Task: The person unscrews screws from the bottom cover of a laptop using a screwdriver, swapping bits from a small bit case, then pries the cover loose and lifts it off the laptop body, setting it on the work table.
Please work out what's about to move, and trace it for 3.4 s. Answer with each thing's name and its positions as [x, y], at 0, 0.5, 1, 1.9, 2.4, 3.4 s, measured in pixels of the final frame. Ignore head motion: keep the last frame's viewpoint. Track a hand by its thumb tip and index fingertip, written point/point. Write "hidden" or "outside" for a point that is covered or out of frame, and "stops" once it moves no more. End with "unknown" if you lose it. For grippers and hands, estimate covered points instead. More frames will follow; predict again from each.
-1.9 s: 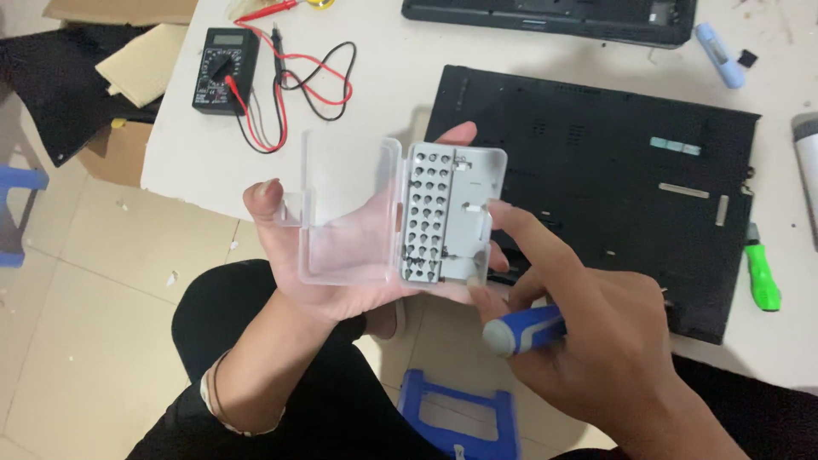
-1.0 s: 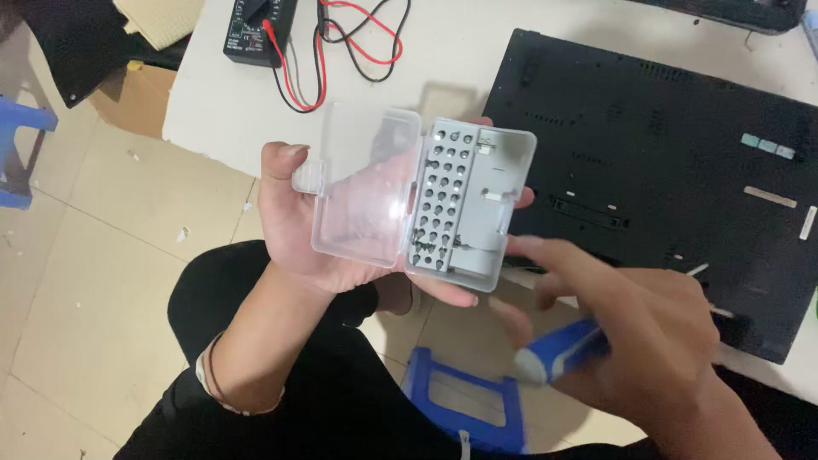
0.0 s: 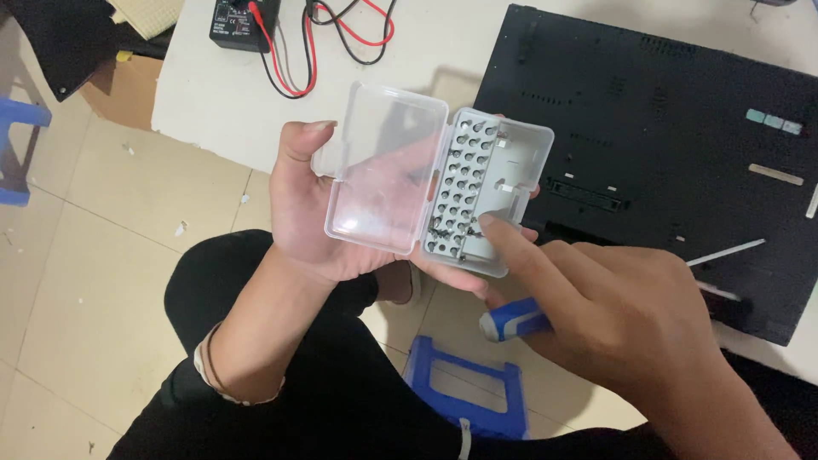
clear plastic screwdriver bit case: [435, 181] [437, 180] [376, 123] [344, 140] [349, 133] [360, 141]
blue and grey screwdriver: [530, 316] [557, 285] [596, 252] [659, 168] [589, 171] [431, 176]
left hand: [327, 123]/[492, 133] [341, 127]/[480, 147] [288, 67]/[387, 86] [316, 117]/[320, 136] [329, 110]/[304, 102] [346, 116]/[295, 63]
right hand: [497, 295]/[491, 231] [486, 295]/[590, 138] [531, 249]/[601, 140] [637, 178]/[650, 148] [573, 173]/[614, 183] [421, 193]/[455, 183]

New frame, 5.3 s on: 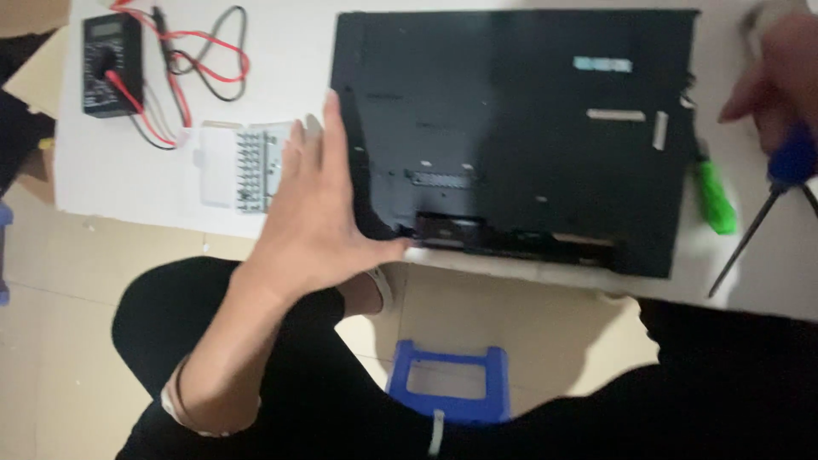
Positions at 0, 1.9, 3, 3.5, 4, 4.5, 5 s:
blue and grey screwdriver: [782, 179] outside [695, 227] [705, 255] [687, 235] [618, 190] [535, 231]
black laptop with closed bottom cover: [511, 143] [494, 142] stops
left hand: [414, 251]/[328, 96] [554, 242]/[534, 237] [508, 249]/[493, 191] [507, 249]/[494, 194] [403, 283]/[421, 144] [340, 261]/[280, 134] [340, 261]/[277, 139]
right hand: [769, 42]/[742, 107] outside [698, 190]/[682, 180] [663, 223]/[669, 192] [646, 220]/[651, 185] [630, 183]/[613, 178] [553, 251]/[534, 210]

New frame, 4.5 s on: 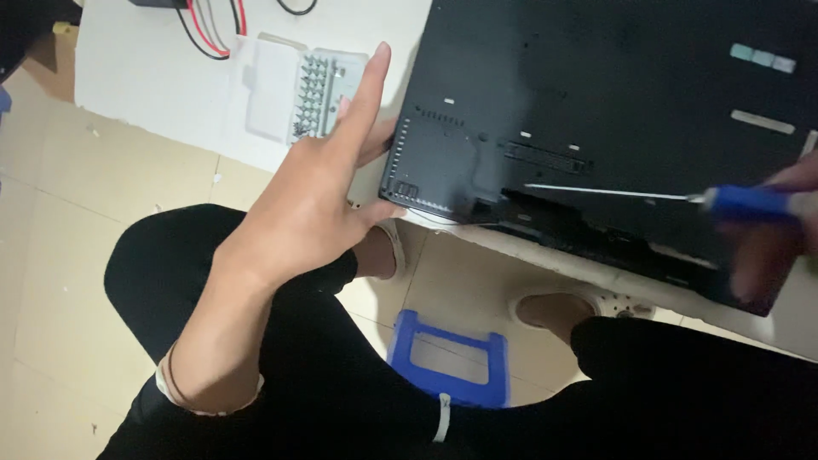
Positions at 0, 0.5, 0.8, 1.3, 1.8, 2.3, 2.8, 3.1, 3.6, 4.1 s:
blue and grey screwdriver: [729, 201] [625, 228] [590, 237] [582, 237] [631, 218] outside outside outside [805, 158] outside
black laptop with closed bottom cover: [613, 128] [613, 128] [613, 128] [613, 128] [613, 128] [626, 135] [622, 147] [615, 163] stops
left hand: [405, 219]/[384, 55] [402, 219]/[369, 62] [405, 218]/[396, 105] [404, 216]/[404, 133] [467, 168]/[420, 65] [515, 98]/[422, 37] [512, 110]/[430, 41] [518, 122]/[430, 65] [544, 68]/[448, 6] [541, 80]/outside
right hand: [750, 195]/[723, 185] [646, 254]/[626, 204] [612, 272]/[595, 207] [591, 285]/[581, 209] [625, 256]/[637, 183] outside outside outside [782, 161]/outside outside

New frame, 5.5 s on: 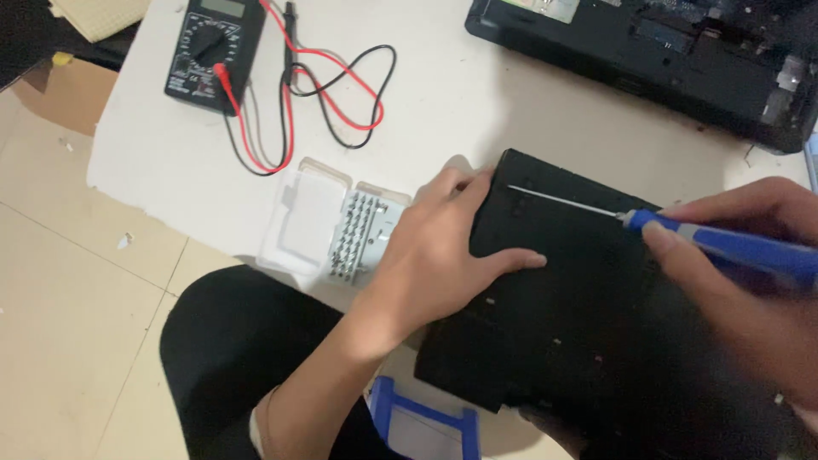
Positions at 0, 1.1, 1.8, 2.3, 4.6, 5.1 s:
blue and grey screwdriver: [665, 227] [659, 217] [594, 164] [559, 190] [627, 209] [589, 215]
left hand: [543, 256]/[513, 172] [533, 257]/[505, 189] [632, 167]/[698, 75] [673, 154]/[562, 141] [623, 185]/[753, 107] [606, 177]/[690, 103]
right hand: [652, 232]/[677, 216] [620, 216]/[638, 220] [530, 168]/[544, 120] [512, 190]/[539, 171] unknown

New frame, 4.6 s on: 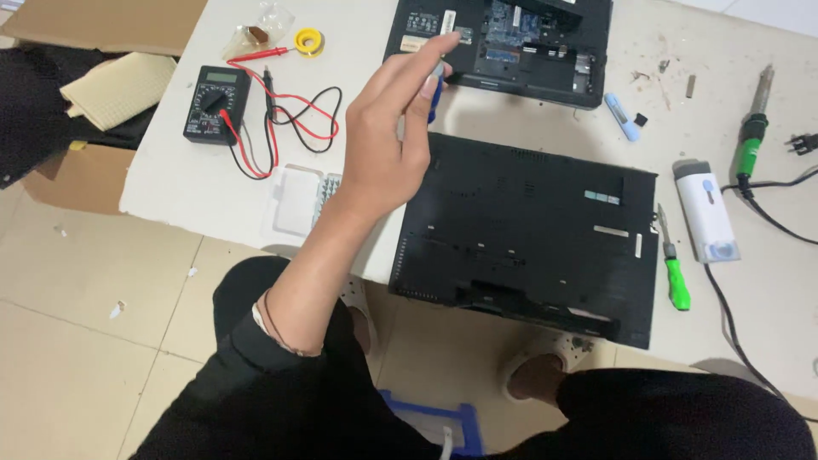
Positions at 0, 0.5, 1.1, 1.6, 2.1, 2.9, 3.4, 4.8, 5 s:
blue and grey screwdriver: [435, 92] [424, 102] [427, 86] [531, 99] [508, 112] [490, 133] [488, 136] [487, 127] [499, 106]
left hand: [428, 80]/[454, 40] [419, 77]/[439, 45] [460, 91]/[450, 58] [429, 191]/[412, 139] [448, 220]/[420, 168] [448, 229]/[417, 174] [446, 228]/[415, 177] stops

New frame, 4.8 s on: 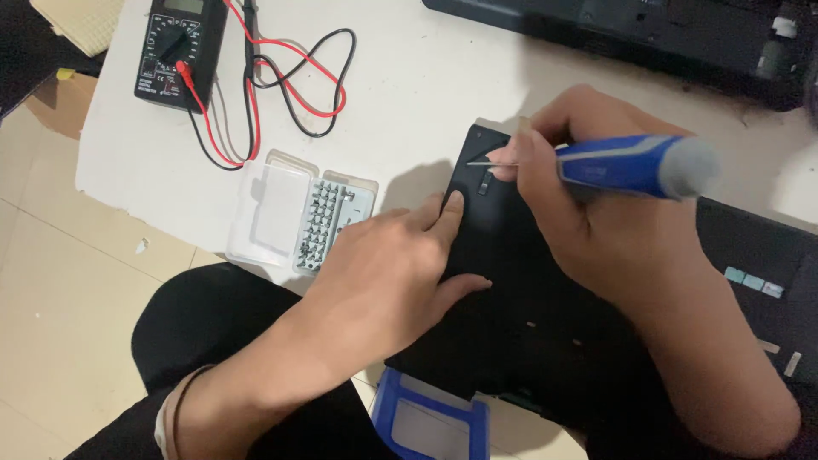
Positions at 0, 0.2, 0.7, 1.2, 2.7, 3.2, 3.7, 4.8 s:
blue and grey screwdriver: [594, 165] [629, 127] [626, 115] [615, 155] [505, 216] [520, 244] [508, 241] outside
left hand: [484, 284]/[456, 194] [479, 284]/[452, 189] [473, 283]/[424, 241] [483, 269]/[429, 227] [581, 238]/[553, 167] [599, 246]/[569, 203] [557, 234]/[561, 191] [647, 449]/[660, 340]
right hand: [521, 128]/[530, 160] [557, 94]/[535, 141] [609, 64]/[571, 130] [545, 116]/[538, 173] unknown

